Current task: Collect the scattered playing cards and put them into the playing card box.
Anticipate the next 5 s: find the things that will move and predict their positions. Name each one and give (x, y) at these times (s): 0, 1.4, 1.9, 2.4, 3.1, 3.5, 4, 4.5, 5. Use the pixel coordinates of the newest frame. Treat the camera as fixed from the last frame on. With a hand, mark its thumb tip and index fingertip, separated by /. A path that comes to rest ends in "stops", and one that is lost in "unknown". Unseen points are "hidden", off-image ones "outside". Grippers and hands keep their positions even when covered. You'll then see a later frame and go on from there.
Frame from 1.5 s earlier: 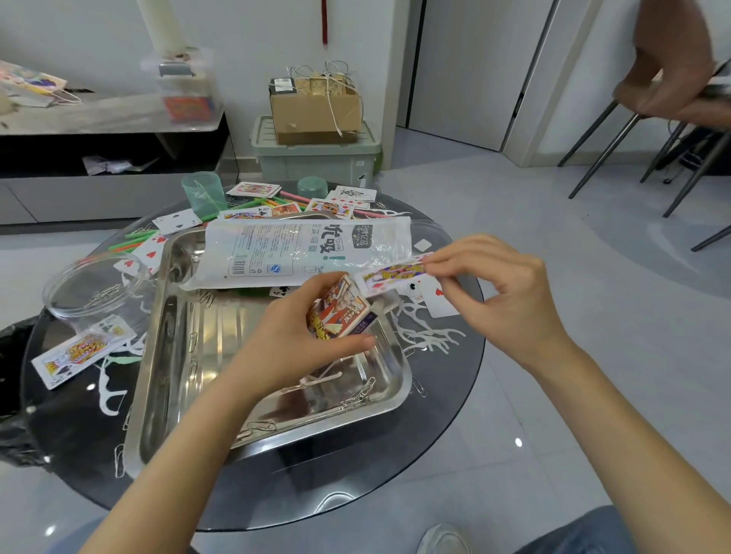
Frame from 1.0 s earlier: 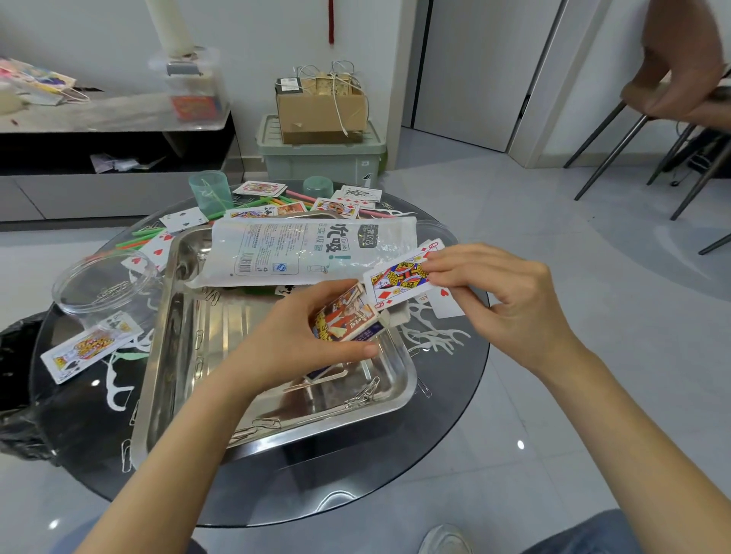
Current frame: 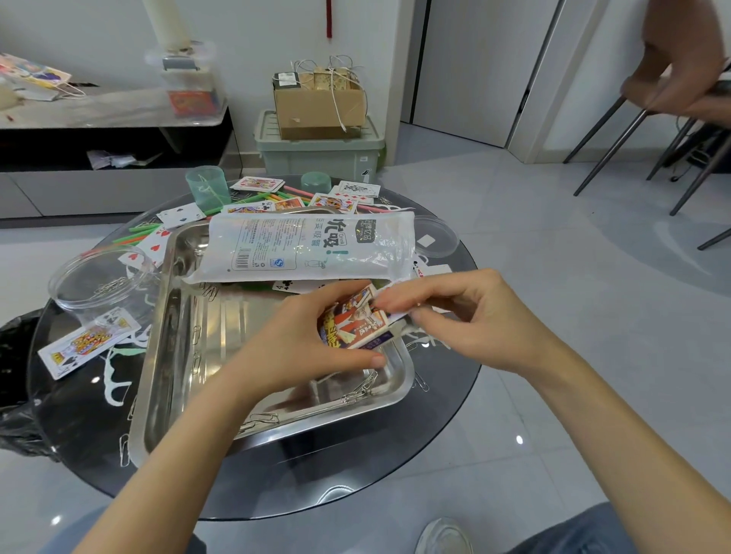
playing card box: (354, 322) (333, 309) (199, 340) (46, 379) outside outside outside outside outside
ace of hearts card: (436, 272) (458, 255) (276, 297) (131, 327) outside hidden hidden hidden hidden
king of spades card: (89, 342) (89, 342) (89, 342) (89, 342) (89, 342) (89, 342) (81, 367) (31, 328) (86, 337)
left hand: (387, 367)/(377, 285) (364, 356)/(335, 268) (242, 373)/(213, 275) (102, 414)/(65, 313) (21, 393)/outside outside outside outside outside
right hand: (411, 315)/(385, 306) (475, 255)/(472, 261) (284, 277)/(268, 258) (132, 294)/(102, 297) outside (50, 347)/(47, 342) (26, 439)/(28, 410) (7, 322)/outside (77, 349)/(60, 355)

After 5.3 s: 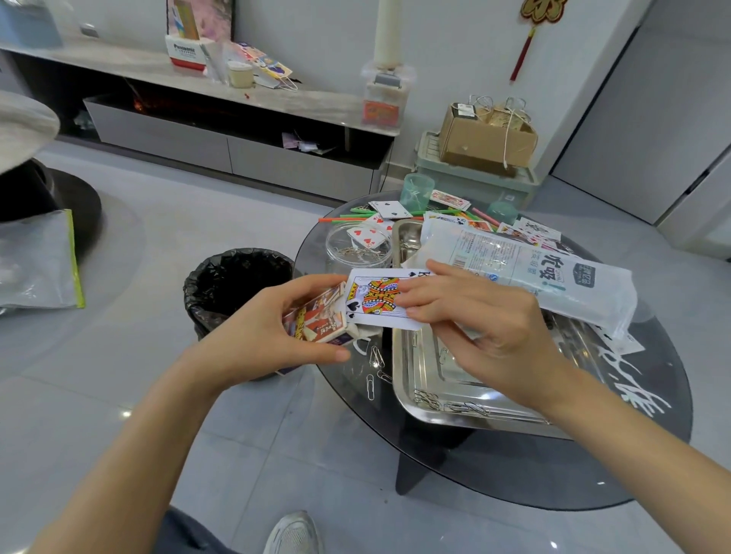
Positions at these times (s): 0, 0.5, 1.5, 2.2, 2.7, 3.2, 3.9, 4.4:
playing card box: (322, 318) (330, 330) (347, 267) (302, 219) (301, 214) (296, 213) (294, 212) (302, 213)
small bunch of cards with two of spades on top: (391, 210) (391, 210) (391, 210) (383, 204) (378, 202) (373, 218) (364, 236) (372, 230)
left hand: (352, 359)/(357, 281) (357, 373)/(363, 292) (382, 287)/(370, 227) (324, 228)/(306, 195) (320, 223)/(306, 188) (315, 221)/(299, 187) (314, 222)/(298, 186) (322, 224)/(307, 187)
right hand: (426, 309)/(415, 312) (432, 287)/(430, 299) (386, 258)/(373, 214) (374, 202)/(398, 206) (372, 211)/(390, 204) (385, 230)/(368, 209) (389, 246)/(358, 216) (376, 225)/(377, 211)

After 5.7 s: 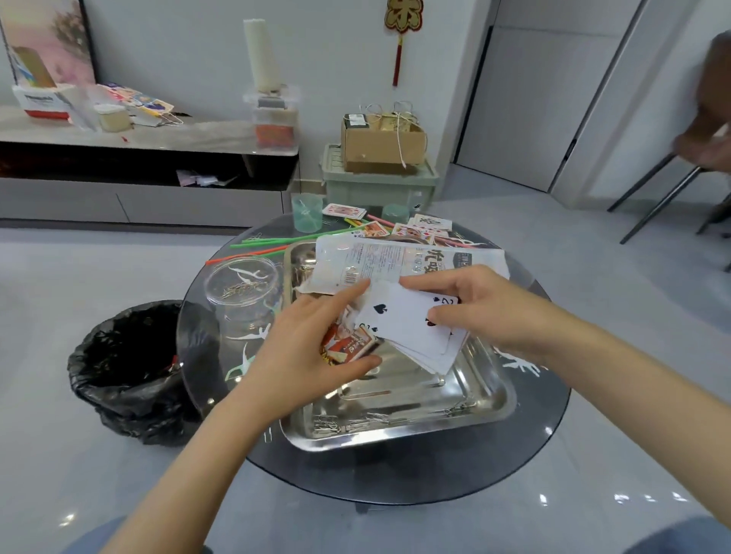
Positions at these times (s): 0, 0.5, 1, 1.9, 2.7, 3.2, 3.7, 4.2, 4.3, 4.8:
playing card box: (348, 340) (371, 341) (371, 336) (369, 338) (368, 335) (373, 342) (369, 316) (360, 306) (362, 306) (341, 295)
small bunch of cards with two of spades on top: (411, 319) (416, 302) (425, 293) (424, 305) (415, 309) (409, 315) (389, 303) hidden hidden hidden
left hand: (378, 363)/(369, 280) (400, 355)/(392, 287) (408, 372)/(381, 294) (404, 368)/(379, 287) (406, 367)/(386, 295) (409, 377)/(392, 302) (409, 339)/(382, 286) (397, 326)/(366, 256) (400, 322)/(377, 254) (369, 302)/(349, 280)
right hand: (423, 313)/(393, 282) (414, 295)/(414, 279) (423, 283)/(428, 258) (421, 294)/(422, 277) (421, 262)/(420, 266) (398, 274)/(398, 283) (393, 258)/(385, 247) (387, 291)/(360, 281) (384, 295)/(365, 275) (440, 306)/(461, 226)

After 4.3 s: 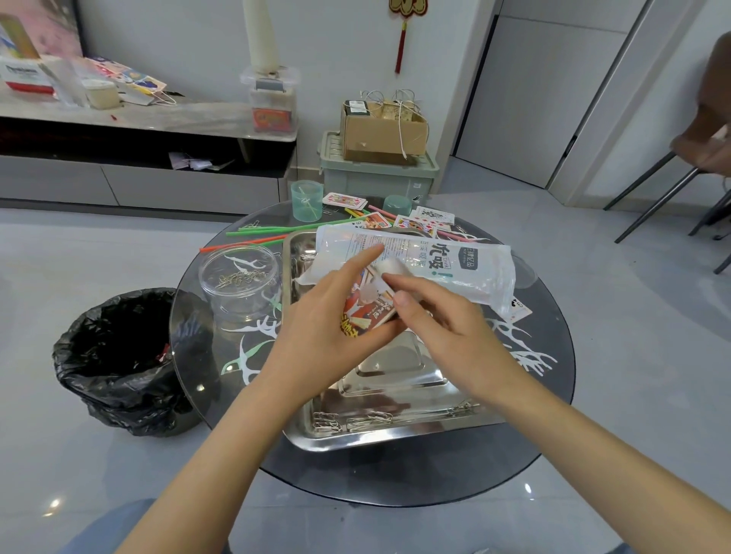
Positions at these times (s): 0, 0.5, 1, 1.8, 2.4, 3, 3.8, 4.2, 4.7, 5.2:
playing card box: (369, 302) (346, 289) (319, 273) (319, 274) (346, 242) (331, 256) (350, 269) (354, 268) (359, 276) (366, 252)
white plastic straw bag: (413, 258) (414, 260) (405, 260) (407, 350) (435, 338) stops
three of hearts card: hidden hidden hidden (384, 265) (384, 265) (384, 252) (413, 246) (404, 248) (415, 255) hidden
left hand: (409, 319)/(385, 247) (376, 297)/(355, 273) (349, 287)/(329, 257) (355, 284)/(331, 250) (374, 267)/(345, 229) (353, 280)/(336, 235) (381, 302)/(364, 231) (387, 303)/(375, 234) (389, 314)/(382, 232) (397, 281)/(382, 227)
right hand: (395, 290)/(372, 269) (444, 302)/(468, 219) (423, 290)/(423, 231) (391, 359)/(413, 303) (423, 262)/(414, 252) (379, 255)/(381, 246) (401, 232)/(396, 220) (388, 232)/(375, 228) (391, 241)/(380, 241) (381, 203)/(372, 208)

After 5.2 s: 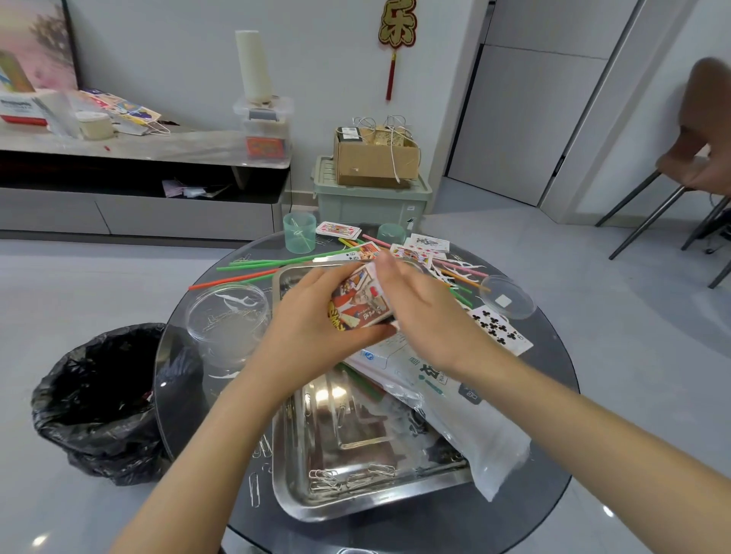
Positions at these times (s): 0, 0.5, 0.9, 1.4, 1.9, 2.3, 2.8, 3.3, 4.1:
playing card box: (360, 298) (342, 304) (326, 294) (326, 298) (337, 312) (336, 313) (349, 316) (393, 296) (424, 307)
four of clubs card: (415, 327) (415, 327) (394, 314) (408, 307) (398, 287) (394, 297) (404, 305) hidden hidden
left hand: (393, 331)/(376, 271) (371, 321)/(356, 272) (351, 305)/(331, 273) (355, 315)/(333, 266) (368, 346)/(343, 288) (370, 348)/(348, 284) (382, 355)/(370, 281) (424, 322)/(408, 259) (449, 328)/(441, 296)
right hand: (374, 254)/(365, 250) (401, 283)/(392, 275) (388, 319)/(384, 313) (404, 310)/(404, 298) (403, 269)/(392, 254) (389, 279)/(379, 267) (383, 278)/(370, 281) (414, 245)/(393, 245) (489, 331)/(512, 323)

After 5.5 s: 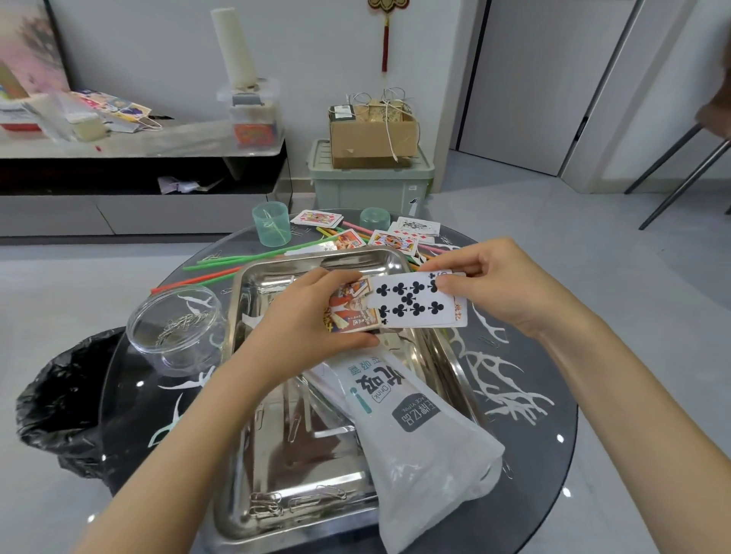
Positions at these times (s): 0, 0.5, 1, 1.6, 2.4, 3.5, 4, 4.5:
playing card box: (352, 306) (309, 266) (259, 252) (235, 246) (239, 243) (252, 247) (246, 233) (260, 243)
small bunch of cards with nine of clubs on top: (416, 299) (309, 247) hidden hidden hidden hidden hidden hidden
small bunch of cards with jack of diamonds on top: (316, 218) (316, 218) (316, 218) (317, 216) (298, 207) (308, 231) (301, 218) (303, 230)
left hand: (382, 340)/(369, 269) (342, 291)/(318, 235) (280, 266)/(271, 236) (256, 265)/(232, 215) (262, 263)/(244, 221) (281, 267)/(264, 220) (283, 258)/(262, 205) (289, 267)/(272, 214)
right hand: (434, 283)/(419, 271) (314, 220)/(325, 219) (316, 211)/(316, 208) (311, 228)/(331, 224) (308, 207)/(292, 185) (314, 218)/(283, 212) (297, 190)/(281, 187) (291, 181)/(281, 172)

